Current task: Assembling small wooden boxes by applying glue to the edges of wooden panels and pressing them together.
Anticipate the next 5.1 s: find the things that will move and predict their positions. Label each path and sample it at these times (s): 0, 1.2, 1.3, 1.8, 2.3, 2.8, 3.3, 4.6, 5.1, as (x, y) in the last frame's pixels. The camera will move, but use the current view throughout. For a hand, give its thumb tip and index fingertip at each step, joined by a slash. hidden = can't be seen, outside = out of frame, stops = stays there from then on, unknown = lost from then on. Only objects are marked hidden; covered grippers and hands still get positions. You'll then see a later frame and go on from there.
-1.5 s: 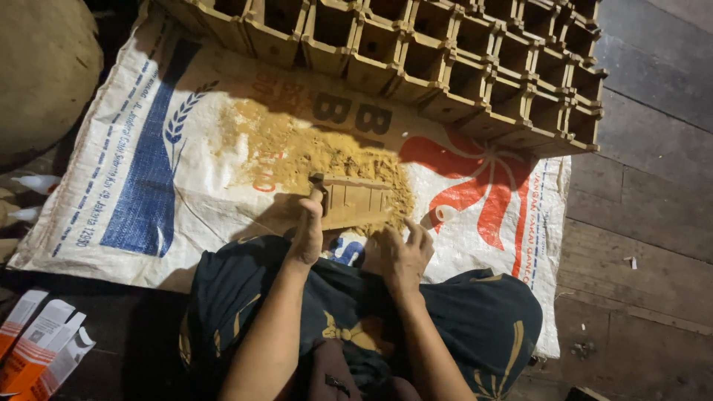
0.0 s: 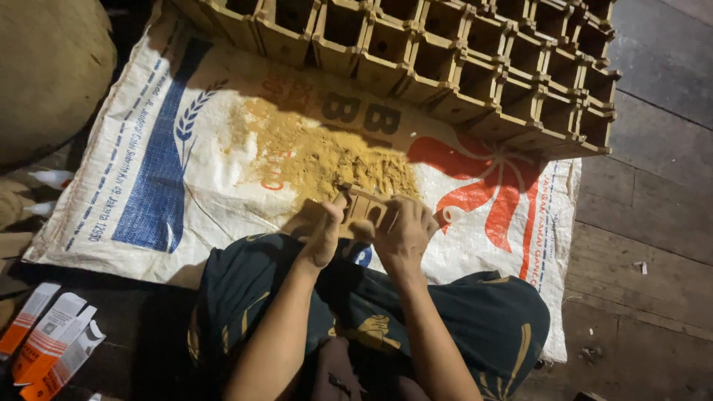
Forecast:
small white glue bottle: (448, 216) (407, 239) (387, 247) (358, 250) (357, 249) (354, 247) (352, 248) (371, 247) (379, 244)
left hand: (326, 198)/(356, 179) (305, 191)/(334, 176) (309, 188)/(333, 172) (309, 187)/(336, 167) (309, 177)/(335, 164) (310, 186)/(343, 165) (315, 188)/(344, 166) (310, 185)/(336, 167) (308, 187)/(338, 167)
right hand: (370, 211)/(386, 209) (396, 243)/(414, 229) (378, 249)/(392, 237) (357, 253)/(358, 242) (354, 253)/(357, 241) (353, 251)/(356, 241) (351, 251)/(354, 241) (370, 246)/(370, 238) (378, 246)/(379, 236)

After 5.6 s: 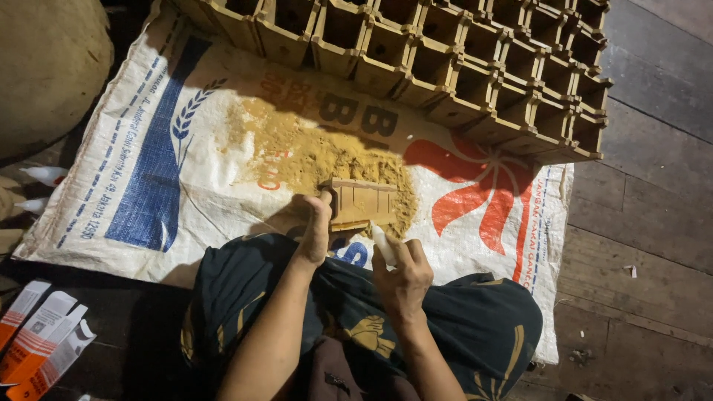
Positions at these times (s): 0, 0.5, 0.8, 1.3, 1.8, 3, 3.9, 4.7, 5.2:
small grooved wooden box: (362, 204) (362, 206) (362, 205) (362, 206) (362, 204) (339, 198) (371, 227) (317, 189) (339, 192)
small white glue bottle: (384, 245) (392, 244) (396, 243) (400, 243) (422, 244) (437, 230) stops
left hand: (309, 200)/(333, 182) (308, 197)/(343, 172) (310, 197)/(344, 171) (312, 198)/(341, 177) (331, 184)/(360, 181) (319, 190)/(320, 192) (312, 183)/(337, 229) (284, 183)/(274, 175) (305, 177)/(314, 163)
right hand: (382, 247)/(385, 237) (389, 245)/(393, 237) (391, 245)/(397, 236) (396, 245)/(404, 236) (413, 241)/(423, 233) (445, 241)/(472, 232) (393, 233)/(394, 240) (385, 228)/(397, 216) (360, 215)/(364, 212)

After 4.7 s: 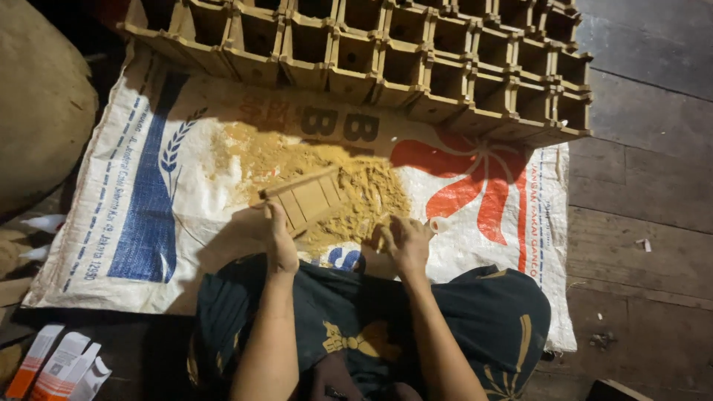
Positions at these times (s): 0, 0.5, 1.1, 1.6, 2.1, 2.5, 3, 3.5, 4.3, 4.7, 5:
small grooved wooden box: (305, 200) (323, 201) (338, 207) (343, 209) (342, 209) (347, 211) (346, 210) (337, 208) stops
left hand: (270, 200)/(263, 193) (286, 191)/(297, 176) (293, 197)/(311, 182) (302, 198)/(317, 185) (301, 193)/(320, 186) (306, 198)/(321, 185) (306, 197)/(320, 186) (297, 188)/(323, 190) (302, 190)/(319, 182) (297, 188)/(320, 187) (303, 198)/(331, 206)
right hand: (381, 230)/(392, 217) (356, 220)/(359, 217) (363, 225)/(372, 217) (368, 233)/(379, 221) (373, 231)/(380, 221) (374, 231)/(383, 223) (368, 238)/(381, 221) (379, 232)/(383, 236) (368, 227)/(381, 215) (370, 230)/(387, 210) (381, 241)/(383, 233)

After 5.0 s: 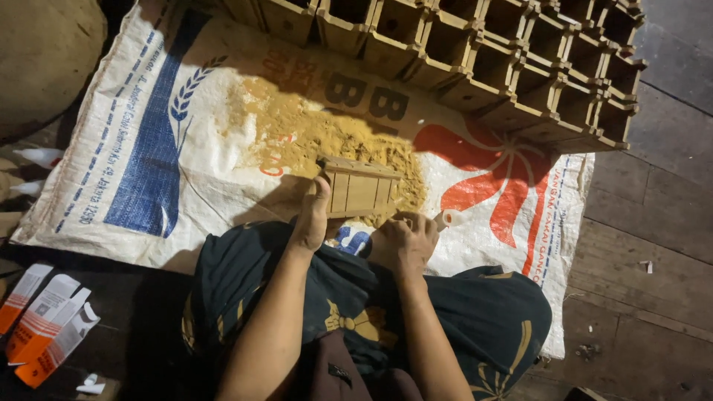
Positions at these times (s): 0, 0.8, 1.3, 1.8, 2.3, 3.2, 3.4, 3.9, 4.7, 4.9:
small grooved wooden box: (360, 188) (360, 190) (340, 178) (353, 186) (359, 194) stops
left hand: (325, 174)/(349, 186) (329, 159)/(337, 159) (311, 166)/(319, 155) (320, 165)/(330, 154) (326, 170)/(339, 157) (327, 170)/(335, 163) (322, 170)/(330, 159) (319, 174)/(331, 165) (320, 173)/(336, 159) (322, 170)/(336, 157)
right hand: (388, 227)/(392, 220) (367, 224)/(375, 206) (395, 214)/(400, 206) (384, 214)/(390, 220) (374, 215)/(370, 212) (353, 234)/(359, 218) (398, 224)/(394, 218) (395, 222)/(399, 228) (356, 229)/(354, 215) (356, 232)/(354, 215)

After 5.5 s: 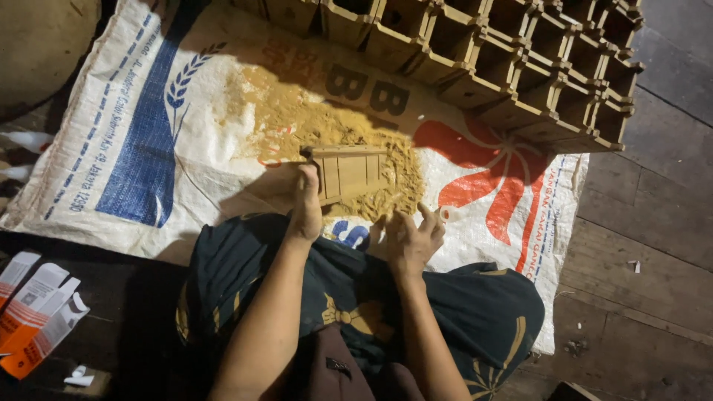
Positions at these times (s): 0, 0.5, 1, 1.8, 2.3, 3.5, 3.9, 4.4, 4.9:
small grooved wooden box: (348, 174) (359, 180) (364, 185) (367, 188) (369, 191) (372, 193) (367, 195) (368, 196) (364, 189)
left hand: (308, 163)/(323, 141) (310, 173)/(326, 162) (317, 171)/(334, 159) (323, 168)/(351, 154) (321, 179)/(338, 171) (323, 176)/(355, 173) (337, 173)/(361, 160) (328, 172)/(365, 164) (317, 175)/(344, 172)
right hand: (392, 219)/(398, 215) (390, 215)/(393, 217) (340, 224)/(345, 208) (343, 231)/(349, 213) (328, 233)/(333, 212) (341, 213)/(345, 215) (347, 207)/(362, 203) (347, 211)/(365, 196) (394, 216)/(400, 213)

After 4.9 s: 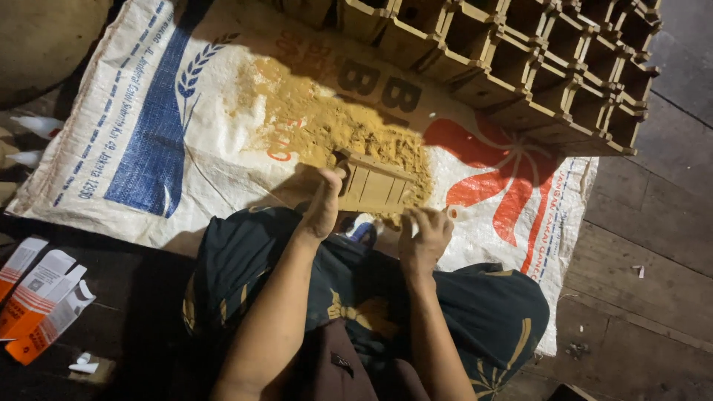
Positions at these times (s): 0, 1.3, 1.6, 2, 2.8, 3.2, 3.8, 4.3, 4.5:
left hand: (328, 170)/(353, 168) (323, 176)/(343, 168) (321, 175)/(342, 165) (319, 166)/(360, 148) (316, 171)/(345, 162) (322, 171)/(348, 159) (335, 168)/(374, 163) (338, 164)/(376, 151) (335, 166)/(366, 159)
right hand: (402, 214)/(409, 211) (400, 216)/(413, 208) (401, 214)/(414, 203) (370, 222)/(377, 205) (349, 226)/(355, 209) (344, 228)/(354, 201) (360, 208)/(392, 171) (343, 208)/(374, 166) (409, 193)/(418, 184)

